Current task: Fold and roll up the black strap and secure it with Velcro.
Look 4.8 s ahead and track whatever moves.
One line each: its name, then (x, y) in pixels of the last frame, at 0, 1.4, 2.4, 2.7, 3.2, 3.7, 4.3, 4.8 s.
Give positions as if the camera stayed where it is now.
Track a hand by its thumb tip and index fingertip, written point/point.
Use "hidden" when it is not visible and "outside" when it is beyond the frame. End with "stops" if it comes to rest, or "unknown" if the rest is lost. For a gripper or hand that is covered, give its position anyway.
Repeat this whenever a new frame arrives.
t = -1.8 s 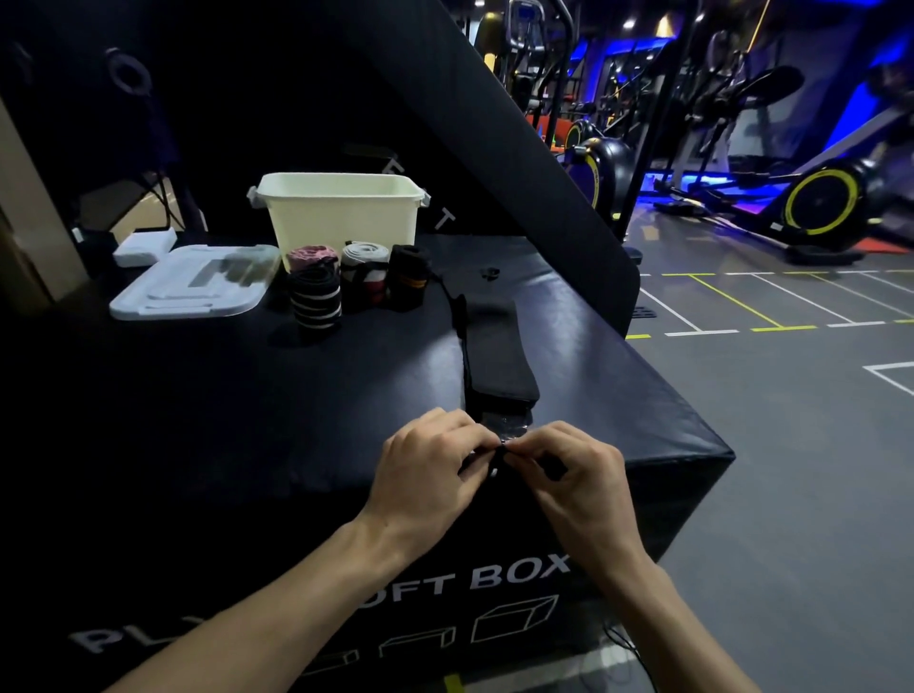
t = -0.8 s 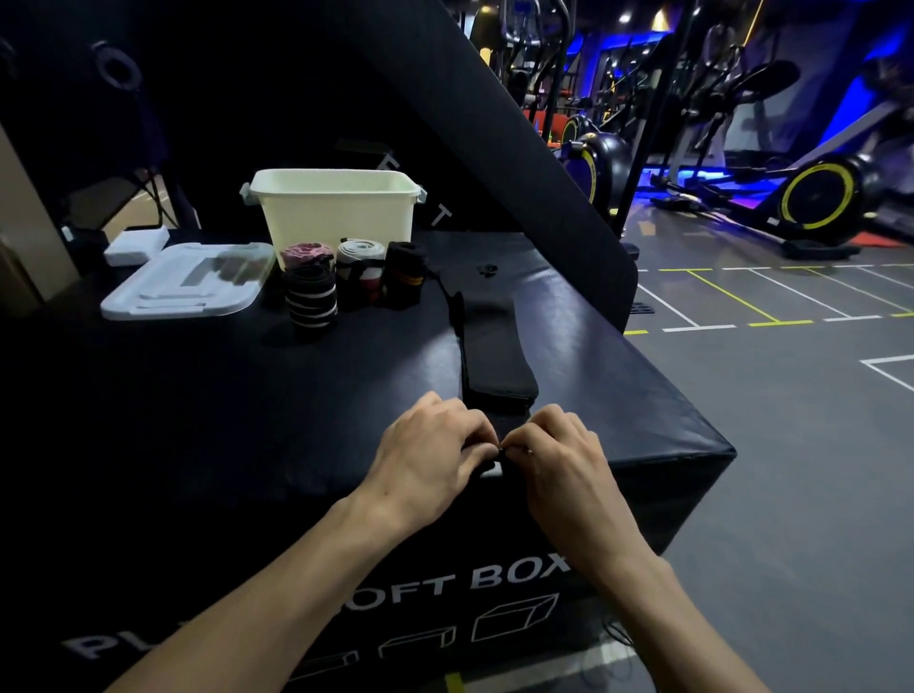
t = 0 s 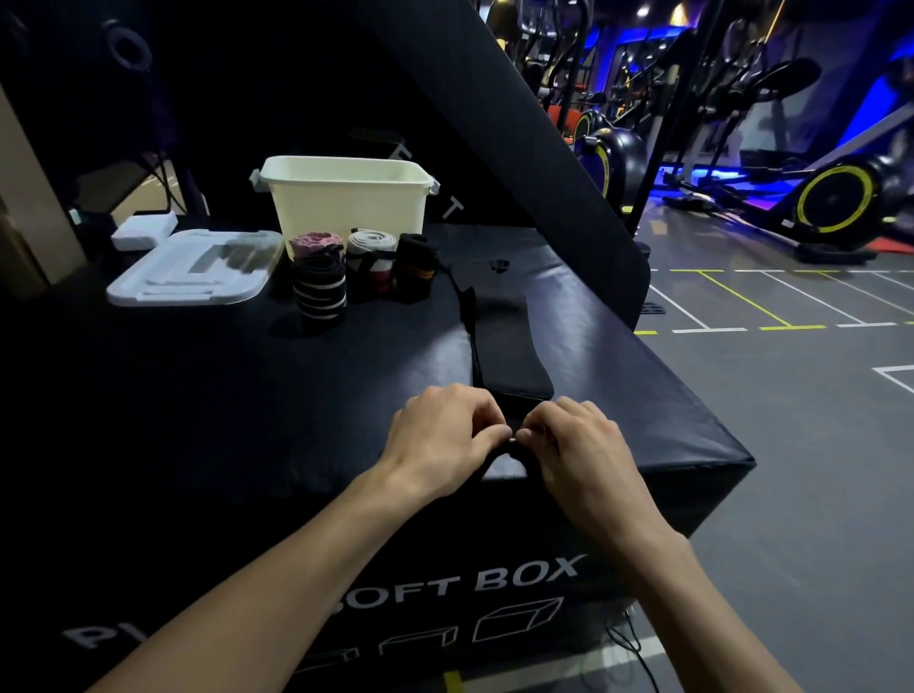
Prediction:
left hand: (513, 421)/(501, 422) (506, 415)/(497, 427) (504, 411)/(494, 409) (500, 408)/(493, 413) (500, 402)/(494, 404) (505, 427)/(506, 419) (503, 406)/(501, 412) (509, 400)/(522, 394)
right hand: (518, 430)/(528, 436) (520, 450)/(529, 437) (519, 445)/(528, 427) (519, 430)/(525, 419) (509, 425)/(515, 416) (514, 424)/(516, 420) (509, 450)/(506, 418) (513, 435)/(503, 414)

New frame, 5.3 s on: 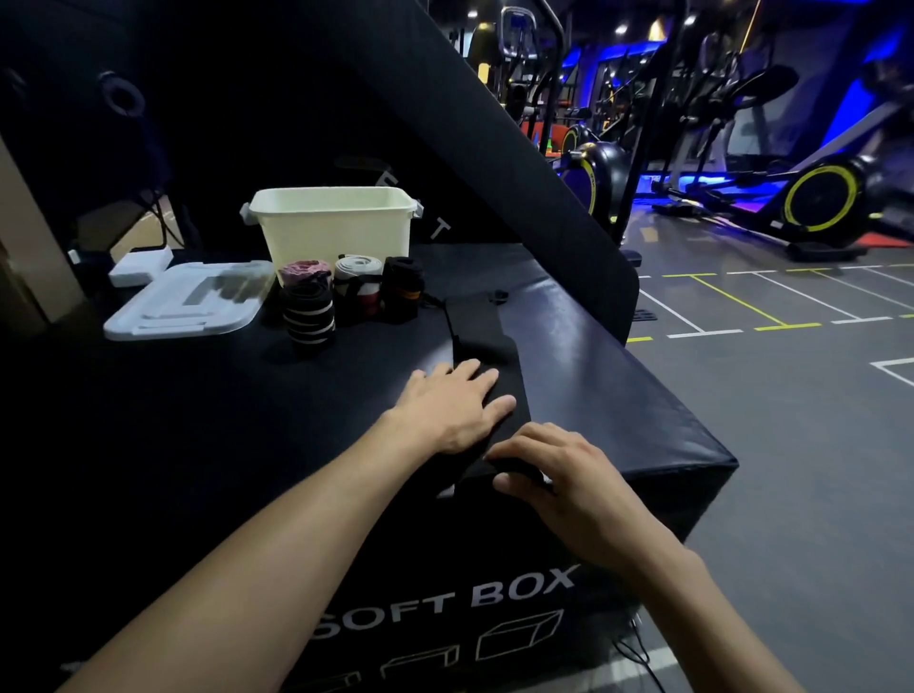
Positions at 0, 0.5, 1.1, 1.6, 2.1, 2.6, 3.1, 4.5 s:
black wrist strap: (497, 383) (493, 400) (489, 392) stops
left hand: (510, 394)/(493, 367) (514, 356)/(477, 332) (492, 340)/(444, 327) (492, 338)/(440, 329) (471, 335)/(445, 333) (468, 335)/(481, 341) (498, 362)/(481, 335) (501, 373)/(485, 348)
right hand: (494, 476)/(483, 456) (494, 466)/(486, 454) (499, 461)/(487, 451) (495, 483)/(488, 459) (494, 498)/(489, 465) (491, 488)/(488, 462) (492, 439)/(488, 460) (480, 456)/(484, 431)

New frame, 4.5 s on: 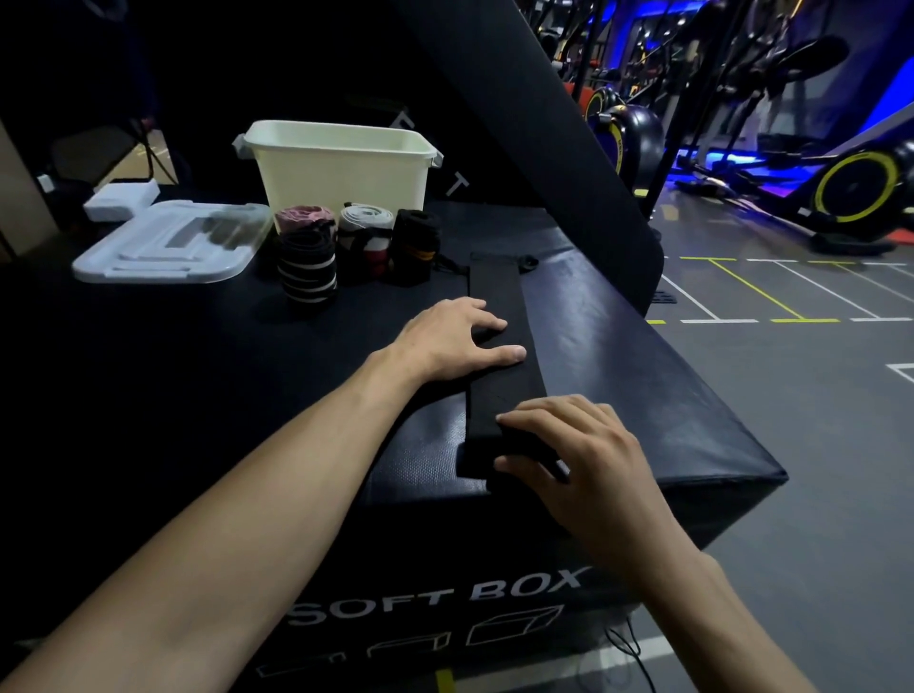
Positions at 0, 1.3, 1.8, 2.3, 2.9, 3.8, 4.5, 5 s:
black wrist strap: (504, 379) (498, 364) (500, 364) (500, 376) (492, 372) stops
left hand: (524, 353)/(506, 323) (506, 332)/(502, 316) (510, 331)/(496, 316) (517, 349)/(498, 324) (511, 343)/(498, 322) (510, 345)/(493, 331) (502, 346)/(490, 337) (498, 331)/(495, 329)
right hand: (500, 452)/(505, 423) (506, 411)/(504, 414) (491, 422)/(497, 378) (479, 414)/(490, 412) (487, 371)/(493, 357) (486, 392)/(491, 375) (486, 355)/(485, 351) (482, 415)/(487, 357)

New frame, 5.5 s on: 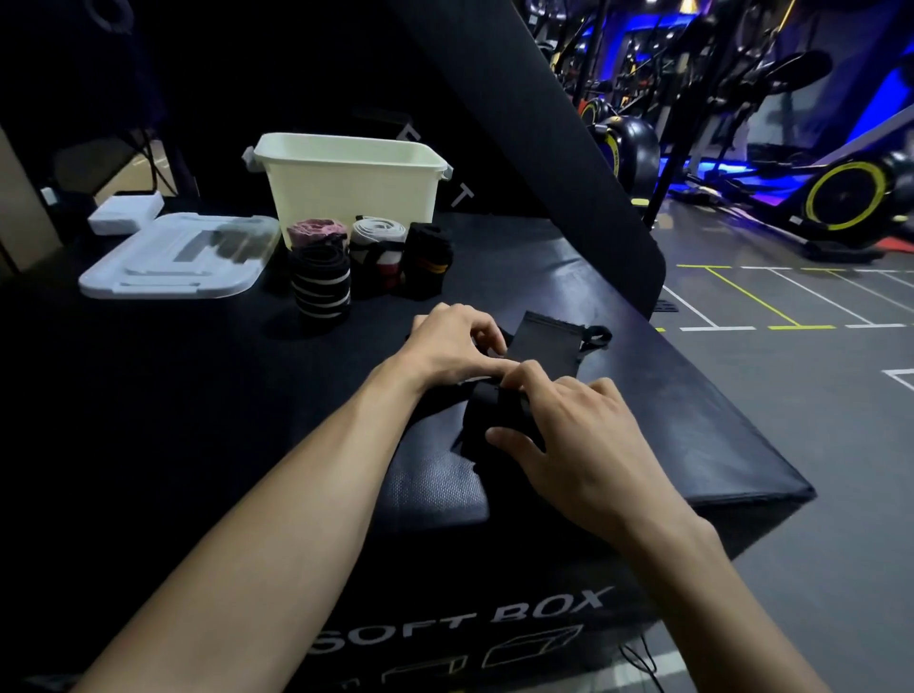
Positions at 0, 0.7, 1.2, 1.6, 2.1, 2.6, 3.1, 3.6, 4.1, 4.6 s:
black wrist strap: (507, 397) (509, 399) (503, 393) (505, 388) (515, 388) (568, 360) (580, 367) (566, 380) (576, 378) (577, 383)
left hand: (526, 362)/(502, 355) (522, 359)/(499, 365) (521, 367)/(508, 360) (525, 366)/(506, 361) (514, 362)/(506, 358) (542, 336)/(547, 337) (573, 354)/(580, 323) (584, 374)/(583, 342) (567, 352)/(579, 325) (573, 382)/(576, 348)
right hand: (485, 422)/(509, 382) (488, 420)/(509, 384) (503, 389)/(516, 382) (521, 359)/(515, 364) (498, 425)/(521, 369) (567, 366)/(588, 334) (616, 367)/(578, 357) (570, 396)/(580, 344) (584, 387)/(577, 349) (587, 412)/(603, 341)

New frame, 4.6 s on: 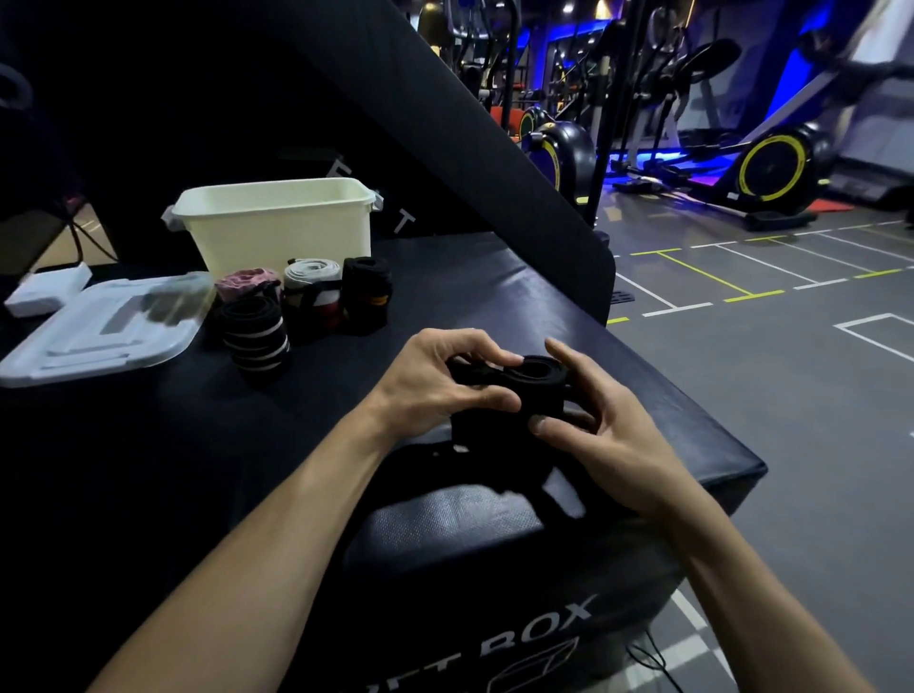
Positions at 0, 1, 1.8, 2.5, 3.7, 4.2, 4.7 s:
black wrist strap: (520, 400) (520, 390) (543, 394) (574, 370) (527, 369) (508, 368) (530, 374)
left hand: (514, 400)/(512, 365) (508, 379)/(498, 347) (519, 376)/(510, 353) (507, 351)/(498, 344) (505, 364)/(500, 370) (489, 356)/(484, 359) (502, 354)/(492, 367)
right hand: (534, 427)/(539, 353) (532, 407)/(528, 382) (562, 388)/(503, 380) (550, 370)/(586, 357) (559, 348)/(502, 360) (545, 349)/(540, 346) (512, 393)/(553, 366)

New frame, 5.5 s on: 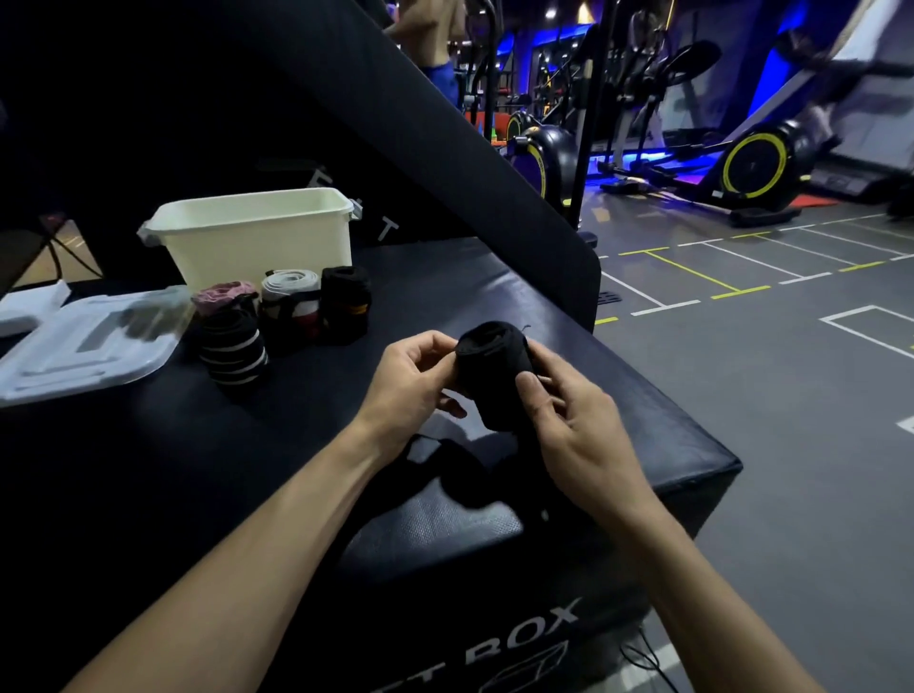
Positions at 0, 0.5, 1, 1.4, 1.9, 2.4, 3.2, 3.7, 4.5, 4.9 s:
black wrist strap: (494, 374) (507, 384) (486, 412) (485, 412) (488, 400) (504, 397) (471, 377) (462, 362) (480, 359) (474, 356)
left hand: (467, 351)/(470, 363) (479, 358)/(480, 360) (480, 378)/(480, 384) (474, 372)/(485, 399) (471, 380)/(468, 390) (484, 398)/(502, 339) (484, 395)/(474, 342) (490, 379)/(445, 348) (465, 336)/(497, 354) (455, 326)/(495, 351)
right hand: (515, 377)/(517, 339) (495, 420)/(506, 359) (495, 452)/(484, 389) (495, 457)/(497, 391) (495, 424)/(487, 376) (513, 388)/(509, 384) (572, 346)/(574, 353) (542, 333)/(542, 349) (496, 396)/(496, 383) (512, 352)/(514, 366)

